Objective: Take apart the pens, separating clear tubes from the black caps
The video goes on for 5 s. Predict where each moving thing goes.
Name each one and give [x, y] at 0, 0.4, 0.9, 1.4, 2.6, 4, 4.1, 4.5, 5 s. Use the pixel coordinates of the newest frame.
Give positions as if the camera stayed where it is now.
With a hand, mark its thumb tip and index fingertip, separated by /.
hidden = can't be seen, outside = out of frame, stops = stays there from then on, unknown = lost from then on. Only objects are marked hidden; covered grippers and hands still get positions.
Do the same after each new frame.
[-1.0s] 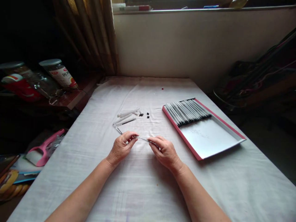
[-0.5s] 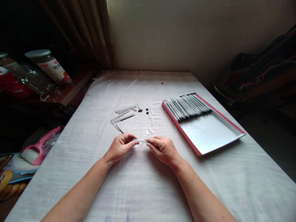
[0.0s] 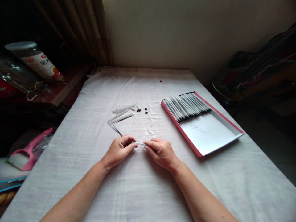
clear pen with black end: [142, 144] [159, 123] [183, 103] [177, 101] hidden hidden hidden hidden hidden
clear pen tube: [124, 110] [124, 110] [124, 110] [124, 110] [132, 110] [144, 133] [144, 133] [141, 137] [144, 135]
thin black ink refill: [116, 129] [116, 129] [116, 129] [116, 129] [116, 129] [123, 132] [124, 132] [135, 137] hidden
left hand: [138, 145]/[137, 144] [134, 137]/[132, 128] [133, 137]/[133, 134] [130, 135]/[132, 132] [125, 133]/[129, 130] [117, 133]/[118, 133] [117, 133]/[118, 134] [129, 137]/[133, 133] [132, 130]/[130, 120]
right hand: [146, 146]/[142, 144] [162, 126]/[158, 123] [182, 104]/[182, 104] [177, 100]/[175, 100] [138, 111]/[137, 110] [153, 135]/[149, 134] [152, 135]/[149, 134] [148, 138]/[144, 137] [152, 136]/[148, 135]

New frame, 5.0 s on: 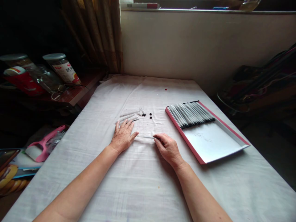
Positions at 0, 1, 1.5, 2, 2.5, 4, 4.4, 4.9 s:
clear pen tube: [148, 138] [162, 127] [153, 132] [150, 133] stops
small black end cap: [143, 115] [144, 113] [136, 128] stops
left hand: [137, 132]/[135, 123] [145, 114]/[145, 114] [136, 128]/[135, 127] [138, 129]/[136, 128] stops
right hand: [155, 139]/[152, 137] [164, 132]/[161, 128] [159, 137]/[155, 134] [157, 138]/[154, 135] [157, 138]/[153, 136] [155, 139]/[152, 135] [155, 138]/[152, 137] [155, 139]/[154, 134]

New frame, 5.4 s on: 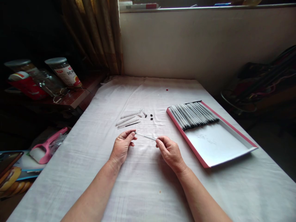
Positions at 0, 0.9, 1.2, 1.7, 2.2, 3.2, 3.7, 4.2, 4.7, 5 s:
clear pen tube: [148, 137] [149, 136] [151, 136] [149, 137] [162, 136] [166, 131] [150, 141] [149, 142] stops
clear pen cap: [141, 111] [141, 111] [141, 111] [141, 111] [141, 111] [146, 112] [140, 133] [143, 137] [144, 142] [144, 141]
left hand: [137, 133]/[135, 131] [136, 132]/[134, 130] [139, 135]/[137, 131] [139, 133]/[136, 137] [152, 141]/[150, 140] [146, 115]/[147, 112] [141, 133]/[138, 129] [144, 135]/[141, 133] [146, 143]/[144, 142] [146, 141]/[143, 141]
right hand: [157, 141]/[156, 143] [158, 139]/[158, 141] [161, 135]/[161, 143] [159, 137]/[160, 141] [168, 132]/[166, 135] [167, 132]/[164, 131] [152, 144]/[148, 143] stops

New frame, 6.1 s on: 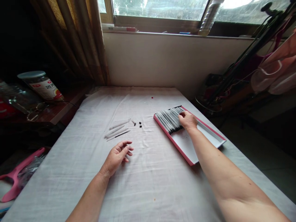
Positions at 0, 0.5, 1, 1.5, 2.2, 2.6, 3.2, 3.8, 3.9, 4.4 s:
clear pen tube: [179, 114] [172, 114] hidden hidden hidden hidden hidden hidden hidden hidden
clear pen tube: [114, 131] [114, 131] [114, 131] [117, 132] [146, 136] [147, 137] [146, 145] [146, 145] [147, 145] [154, 133]
thin black ink refill: [118, 136] [118, 136] [118, 136] [114, 137] [119, 137] [124, 140] [127, 145] hidden hidden hidden
left hand: [132, 146]/[131, 143] [132, 145]/[131, 143] [116, 138]/[119, 139] [108, 138]/[109, 136] [111, 142]/[112, 142] [115, 143]/[116, 143] [118, 146]/[118, 146] [138, 140]/[139, 135] [137, 136]/[139, 133] [143, 128]/[142, 126]
right hand: [179, 116]/[179, 115] [173, 114]/[171, 113] [129, 133]/[126, 132] [123, 132]/[122, 132] [151, 139]/[153, 138] [153, 139]/[154, 137] [154, 145]/[153, 143] [149, 147]/[146, 144] [150, 147]/[147, 145] [156, 139]/[153, 135]

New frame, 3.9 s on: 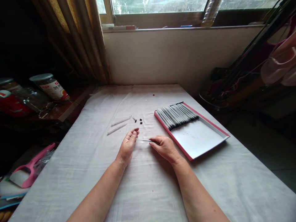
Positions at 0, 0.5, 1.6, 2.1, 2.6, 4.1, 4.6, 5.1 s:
clear pen tube: [147, 141] [153, 129] [139, 141] stops
small black end cap: [141, 123] [141, 123] [129, 141] stops
left hand: [136, 131]/[139, 129] [143, 124]/[143, 122] [130, 142]/[130, 140] stops
right hand: [150, 143]/[147, 140] [155, 135]/[153, 131] [146, 143]/[142, 140] [146, 142]/[142, 140] [146, 142]/[142, 140] [146, 142]/[142, 141] [146, 146]/[145, 142] [147, 143]/[147, 145]

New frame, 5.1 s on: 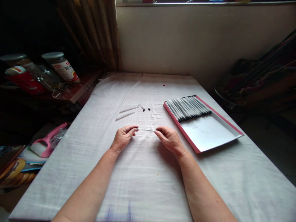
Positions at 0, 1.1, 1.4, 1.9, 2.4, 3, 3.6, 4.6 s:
clear pen tube: [148, 129] [148, 129] [148, 129] [151, 129] [164, 126] [158, 123] [146, 131] [146, 133]
small black end cap: [137, 129] [137, 128] [137, 128] [139, 131] [154, 135] hidden hidden hidden
clear pen cap: [142, 107] [142, 107] [142, 107] [142, 107] [142, 107] [142, 105] [138, 124] [141, 129]
left hand: [138, 129]/[138, 127] [137, 128]/[137, 127] [136, 128]/[137, 127] [139, 130]/[139, 129] [144, 116]/[146, 116] [143, 108]/[145, 107] [139, 122]/[138, 121] [144, 129]/[141, 129]
right hand: [156, 132]/[155, 133] [156, 131]/[155, 129] [157, 127]/[157, 132] [160, 122]/[160, 131] [163, 120]/[160, 126] [158, 125]/[155, 121] [147, 135]/[142, 132] [146, 136]/[142, 136]

